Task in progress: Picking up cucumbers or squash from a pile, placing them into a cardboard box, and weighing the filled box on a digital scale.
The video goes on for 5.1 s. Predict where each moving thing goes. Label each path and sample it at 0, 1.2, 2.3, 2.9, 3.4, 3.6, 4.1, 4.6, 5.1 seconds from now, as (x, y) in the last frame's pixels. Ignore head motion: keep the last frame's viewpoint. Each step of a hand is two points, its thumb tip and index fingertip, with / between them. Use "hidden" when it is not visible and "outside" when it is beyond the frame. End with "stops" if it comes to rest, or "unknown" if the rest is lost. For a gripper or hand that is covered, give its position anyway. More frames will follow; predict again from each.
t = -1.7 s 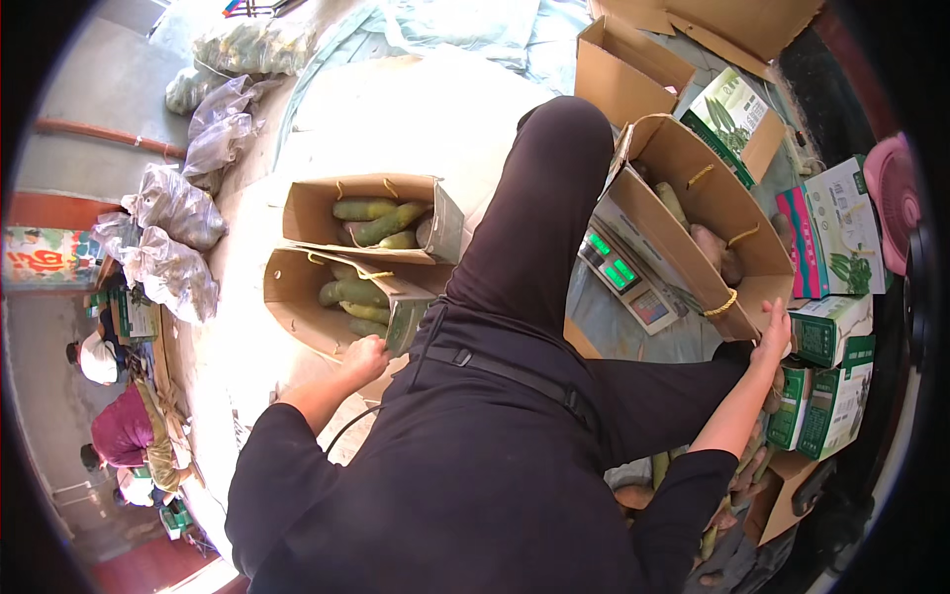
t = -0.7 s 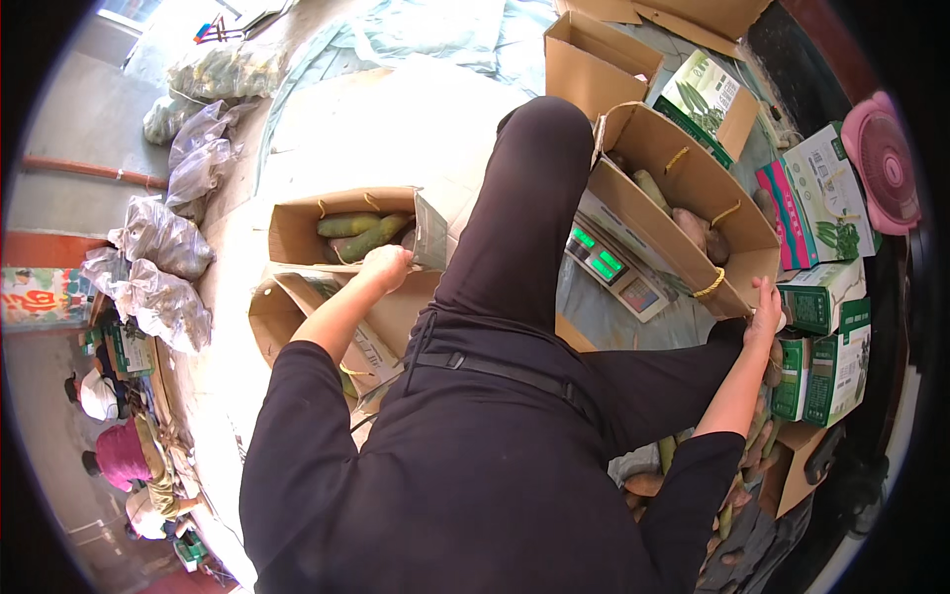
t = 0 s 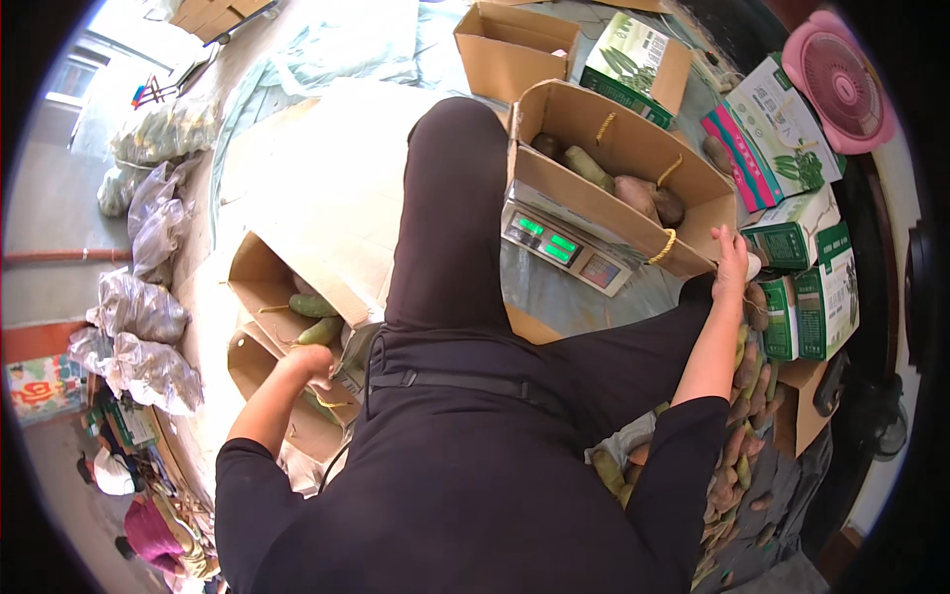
open carton of mostly brown radishes: (616, 178) (619, 183) (471, 27) (329, 234) (321, 246) (331, 240) stops
left hand: (323, 386)/(322, 379) (523, 124)/(537, 117) (352, 23)/(357, 18) (249, 215)/(253, 215) (257, 226)/(250, 213) (262, 216)/(254, 203) (282, 147)/(280, 139) (561, 117)/(575, 94) (550, 108)/(554, 96)
right hand: (724, 226)/(723, 224) (719, 234)/(724, 229) (657, 8)/(663, 12) (361, 218)/(391, 213) (338, 201)/(340, 190) (387, 150)/(386, 140) (758, 248)/(759, 238) (758, 317)/(759, 313) (751, 296)/(757, 298)

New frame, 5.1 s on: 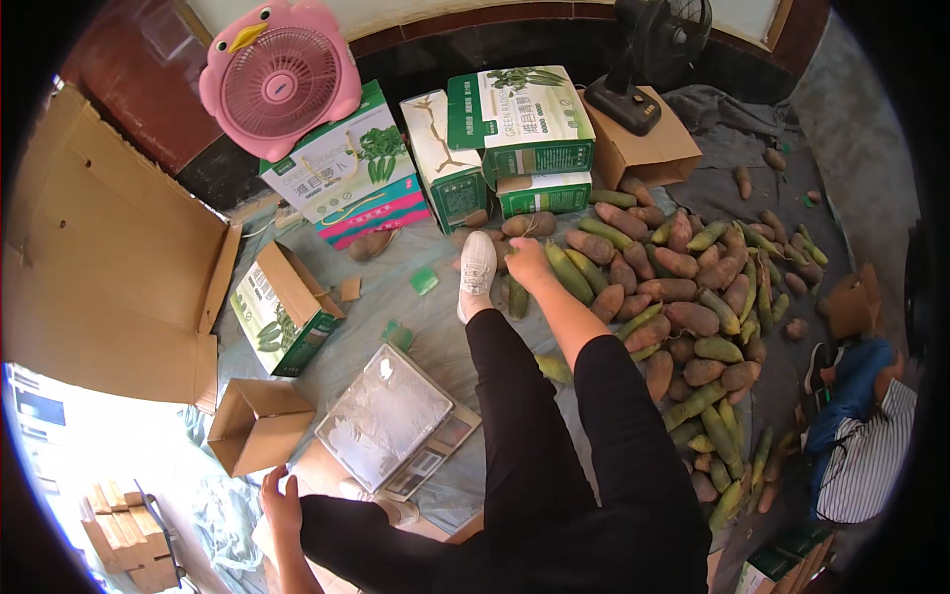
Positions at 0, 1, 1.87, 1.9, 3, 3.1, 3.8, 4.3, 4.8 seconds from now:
green and white radish carton with yellow handles: (521, 119) (537, 118) (609, 290) (615, 310) (609, 359) (609, 359) (627, 339) (641, 305) (636, 301)
right hand: (508, 256)/(512, 243) (537, 201)/(545, 183) (693, 385)/(700, 338) (704, 388)/(709, 337) (585, 479)/(587, 480) (564, 466)/(557, 466) (599, 434)/(592, 446) (691, 361)/(710, 356) (683, 358)/(698, 345)

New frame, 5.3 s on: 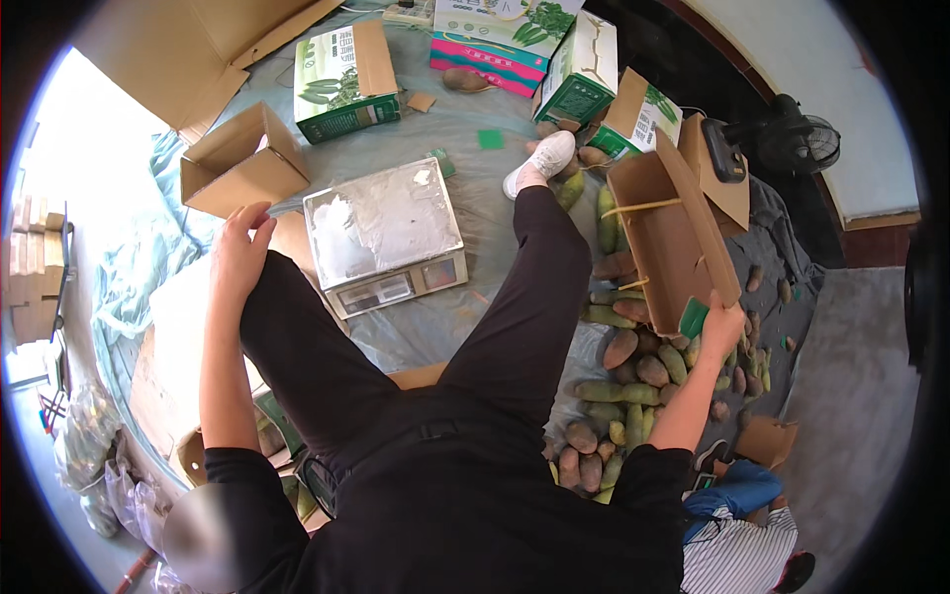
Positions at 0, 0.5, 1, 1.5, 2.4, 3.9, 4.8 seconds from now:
green and white radish carton with yellow handles: (671, 241) (597, 98) (416, 166) (497, 97) (378, 188) (382, 189) (390, 184)
right hand: (718, 292)/(725, 293) (665, 136)/(676, 115) (498, 171)/(503, 157) (583, 115)/(584, 101) (594, 145)/(593, 133) (386, 257)/(389, 243) (410, 241)/(408, 236)

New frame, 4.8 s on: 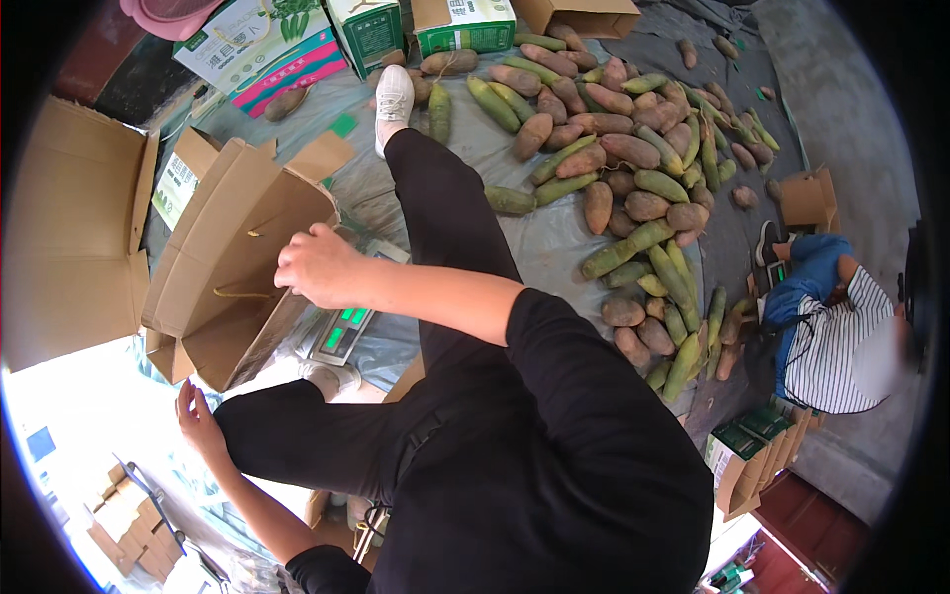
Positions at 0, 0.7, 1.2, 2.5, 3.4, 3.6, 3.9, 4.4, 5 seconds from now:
brown radish: hidden (597, 358) (595, 360) (574, 264) (254, 252) hidden hidden hidden hidden
green radish: (509, 199) (509, 199) (509, 199) (509, 199) (509, 199) (509, 199) (509, 199) (509, 199) (491, 185)
left hand: (195, 390)/(188, 380) (270, 336)/(262, 324) (263, 333)/(252, 324) (290, 332)/(280, 333) (285, 331)/(274, 332) (283, 330)/(272, 336) (282, 326)/(273, 330) (284, 341)/(276, 344) (289, 346)/(284, 348)
right hand: (296, 291)/(293, 287) (592, 265)/(591, 263) (588, 343)/(591, 338) (567, 266)/(591, 245) (261, 270)/(255, 222) (283, 246)/(272, 222) (394, 149)/(393, 130) (546, 233)/(550, 222) (514, 227)/(517, 200)

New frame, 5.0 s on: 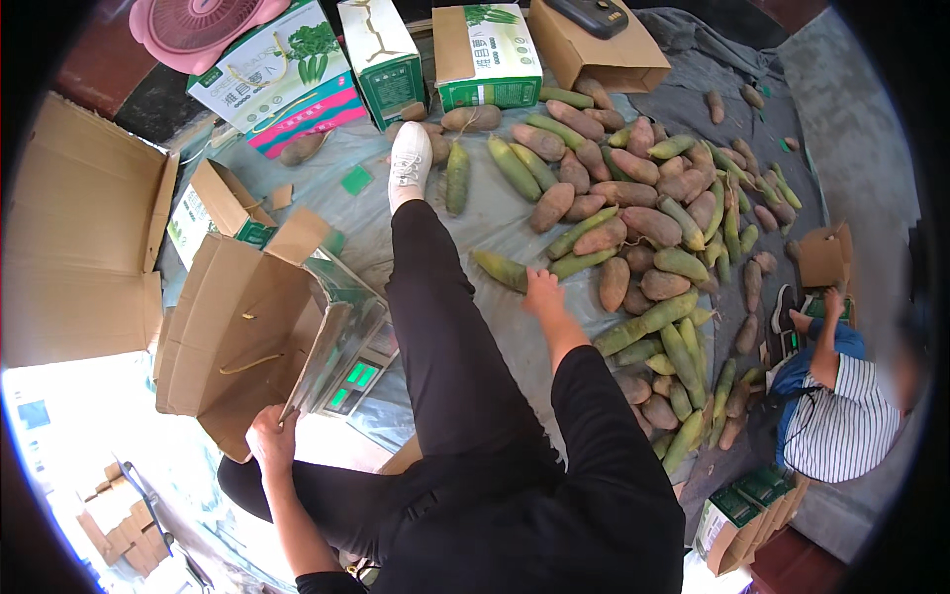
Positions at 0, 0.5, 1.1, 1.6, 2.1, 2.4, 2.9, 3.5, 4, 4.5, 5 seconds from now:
green radish: (503, 270) (503, 267) (497, 258) (500, 258) (369, 209) (238, 348) hidden hidden hidden hidden hidden
right hand: (527, 300)/(532, 272) (486, 299)/(511, 290) (491, 279)/(499, 283) (514, 276)/(512, 281) (449, 249)/(441, 203) (285, 348)/(273, 306) (253, 343)/(247, 322) (554, 266)/(554, 263) (552, 283)/(551, 272) (575, 321)/(573, 309) (570, 289)/(592, 289)

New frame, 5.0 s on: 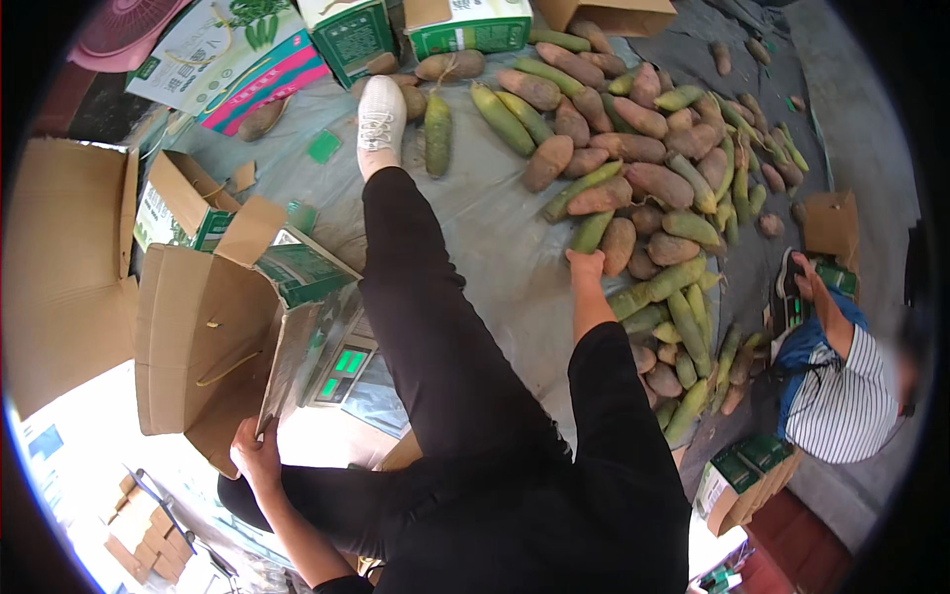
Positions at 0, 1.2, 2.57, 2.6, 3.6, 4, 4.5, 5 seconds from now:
green radish: (591, 232) (489, 191) (267, 340) stops
brown radish: (600, 196) (600, 196) (600, 196) (600, 196) (602, 204) (583, 223) (430, 178) (171, 412)
right hand: (568, 250)/(593, 249) (512, 320)/(480, 275) (551, 244)/(552, 239) (560, 247)/(562, 245) (580, 195)/(579, 203) (576, 229)/(575, 233) (502, 214)/(490, 174) (262, 381)/(233, 337)

